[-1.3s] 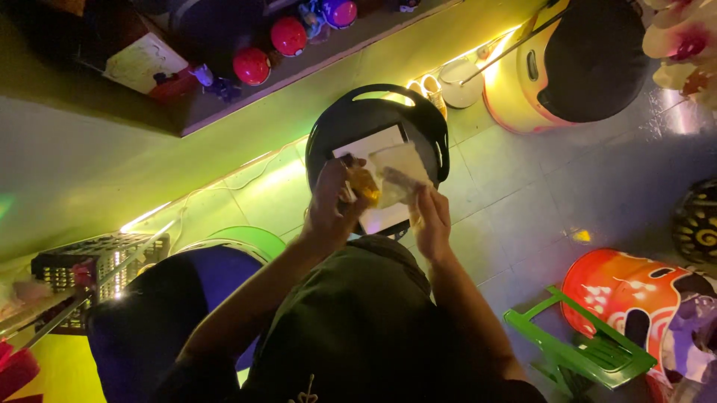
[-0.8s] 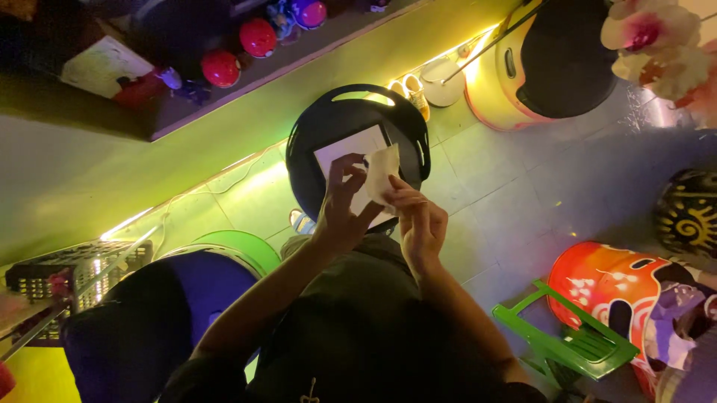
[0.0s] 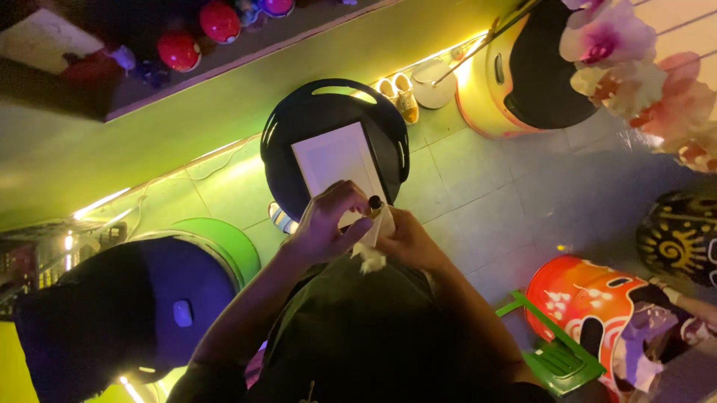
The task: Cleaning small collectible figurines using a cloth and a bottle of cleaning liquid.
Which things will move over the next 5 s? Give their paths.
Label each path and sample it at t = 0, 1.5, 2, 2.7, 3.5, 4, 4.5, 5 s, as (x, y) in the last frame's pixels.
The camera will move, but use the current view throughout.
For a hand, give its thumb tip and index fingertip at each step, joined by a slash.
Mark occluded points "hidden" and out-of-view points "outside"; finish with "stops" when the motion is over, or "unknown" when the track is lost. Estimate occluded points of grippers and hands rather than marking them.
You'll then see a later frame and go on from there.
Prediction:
white cleaning cloth: (371, 241) (264, 221) (306, 167) (313, 237) (398, 232) (376, 235) (283, 229) (306, 205)
small amber bottle-shaped figurine: (374, 206) (240, 194) (258, 205) hidden hidden hidden (271, 196) (156, 105)
left hand: (372, 222)/(361, 212) (208, 176)/(197, 181) (241, 187)/(236, 188) (313, 210)/(304, 210) (379, 209)/(387, 202) (363, 218)/(368, 205) (271, 213)/(274, 193) (161, 112)/(151, 104)
right hand: (369, 236)/(366, 225) (262, 202)/(258, 206) (325, 159)/(305, 153) (323, 226)/(312, 217) (403, 217)/(386, 213) (409, 197)/(377, 169) (284, 198)/(271, 184) (310, 195)/(315, 174)

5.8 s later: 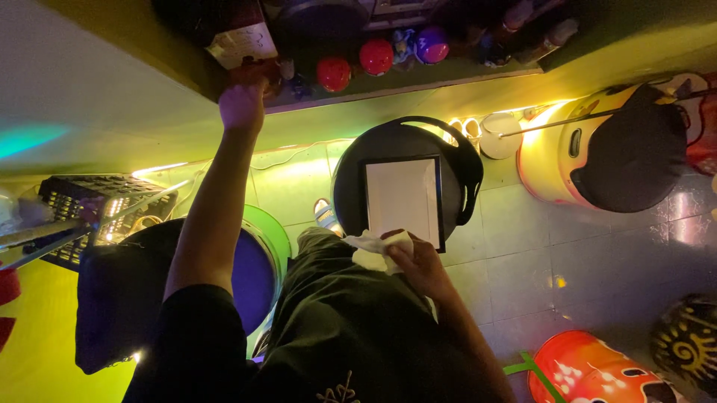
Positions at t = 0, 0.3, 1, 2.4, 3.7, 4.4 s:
white cleaning cloth: (379, 251) (378, 249) (371, 248) (363, 251) (405, 229) (518, 289)
grey-headed animal figurine in dark clothes: (294, 79) (294, 79) (283, 70) hidden (365, 155) (516, 282)
left hand: (260, 91)/(265, 86) (281, 103)/(277, 92) (301, 96)/(295, 68) (318, 50)/(315, 33) (352, 155)/(354, 122) (509, 298)/(526, 264)
right hand: (390, 247)/(385, 246) (391, 243)/(385, 248) (384, 243)/(379, 248) (375, 247)/(369, 251) (441, 234)/(421, 238) (571, 305)/(537, 284)

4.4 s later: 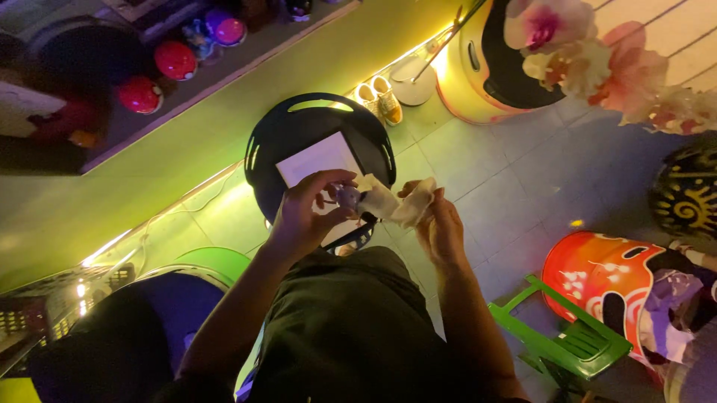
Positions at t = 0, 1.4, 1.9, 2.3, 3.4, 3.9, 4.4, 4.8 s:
white cleaning cloth: (394, 201) (322, 245) (311, 214) (355, 168) (346, 235) (353, 235) (315, 241) (314, 245)
grey-headed animal figurine in dark clothes: (348, 198) (321, 224) (263, 182) (272, 186) (351, 213) (328, 222) (306, 230) (289, 237)
left hand: (357, 216)/(351, 176) (316, 248)/(318, 205) (257, 192)/(259, 167) (268, 194)/(270, 172) (356, 228)/(356, 198) (347, 243)/(351, 214) (316, 244)/(307, 213) (295, 247)/(309, 216)
right hand: (444, 190)/(411, 187) (310, 245)/(313, 201) (317, 214)/(320, 205) (382, 186)/(369, 181) (352, 253)/(355, 222) (356, 245)/(341, 237) (314, 253)/(333, 223) (319, 254)/(320, 224)

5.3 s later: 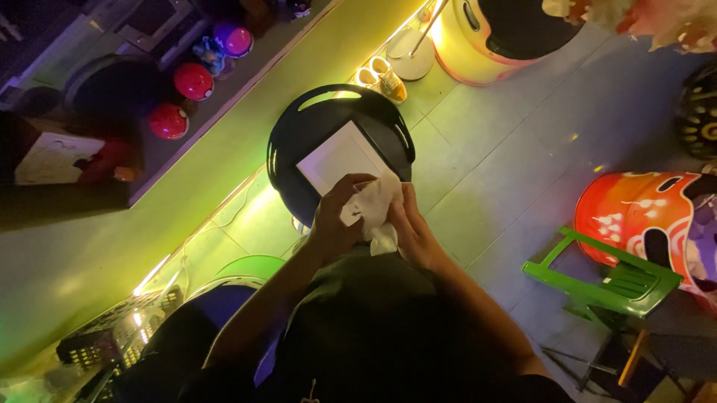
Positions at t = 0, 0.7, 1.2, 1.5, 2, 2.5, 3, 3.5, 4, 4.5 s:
white cleaning cloth: (375, 209) (444, 160) (392, 173) (376, 173) (336, 235) (388, 197) (392, 225) (442, 219) (390, 202) (358, 213)
grey-headed animal figurine in dark clothes: (358, 200) (394, 180) (383, 198) (342, 207) (314, 248) (336, 201) (377, 199) (419, 189) (366, 165) (321, 202)
left hand: (369, 217)/(373, 181) (404, 194)/(400, 177) (389, 219)/(380, 200) (346, 225)/(342, 205) (323, 255)/(332, 233) (337, 213)/(337, 189) (375, 205)/(377, 185) (417, 193)/(413, 174) (347, 166)/(365, 155) (303, 198)/(325, 191)
right hand: (396, 201)/(385, 191) (459, 162)/(444, 163) (398, 187)/(392, 181) (395, 165)/(387, 175) (326, 216)/(327, 219) (415, 168)/(394, 174) (400, 205)/(398, 200) (453, 173)/(426, 172) (429, 176)/(421, 171) (403, 224)/(396, 224)

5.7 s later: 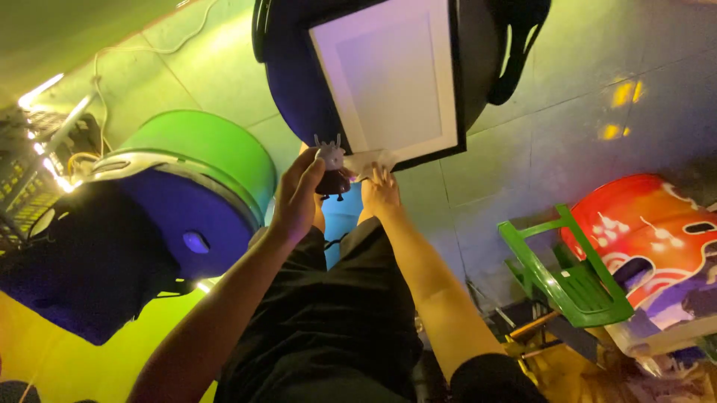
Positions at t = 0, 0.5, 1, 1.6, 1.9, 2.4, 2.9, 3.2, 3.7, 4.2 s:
white cleaning cloth: (367, 163) (372, 178) hidden outside outside outside outside hidden outside outside
grey-headed animal figurine in dark clothes: (330, 169) (325, 160) (400, 240) (445, 289) (473, 320) (397, 281) (290, 224) (290, 304) (400, 336) (528, 360)
left hand: (318, 162)/(338, 156) (309, 149)/(335, 144) (404, 250)/(408, 208) (448, 314)/(425, 270) (444, 364)/(450, 336) outside (200, 308)/(199, 302) outside outside (521, 368)/(541, 328)
right hand: (367, 188)/(369, 182) (376, 181)/(377, 173) (462, 315)/(460, 291) (482, 389)/(490, 355) (482, 306)/(462, 282) (397, 272)/(358, 249) (333, 249)/(317, 205) (353, 251)/(326, 217) (446, 286)/(428, 241) (552, 397)/(559, 338)

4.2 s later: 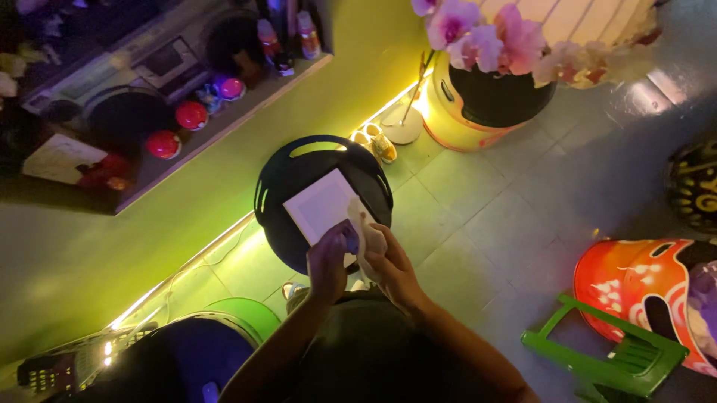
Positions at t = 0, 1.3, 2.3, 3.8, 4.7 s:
white cleaning cloth: (365, 235) (366, 194) (243, 212) (315, 232) (366, 229)
grey-headed animal figurine in dark clothes: (350, 238) (369, 212) (226, 217) (298, 238) (348, 227)
left hand: (339, 235)/(352, 224) (265, 305)/(188, 298) (129, 251)/(53, 237) (278, 228)/(271, 215) (328, 230)/(323, 225)
right hand: (369, 253)/(366, 228) (391, 200)/(376, 190) (242, 225)/(245, 195) (312, 249)/(307, 256) (366, 233)/(361, 223)

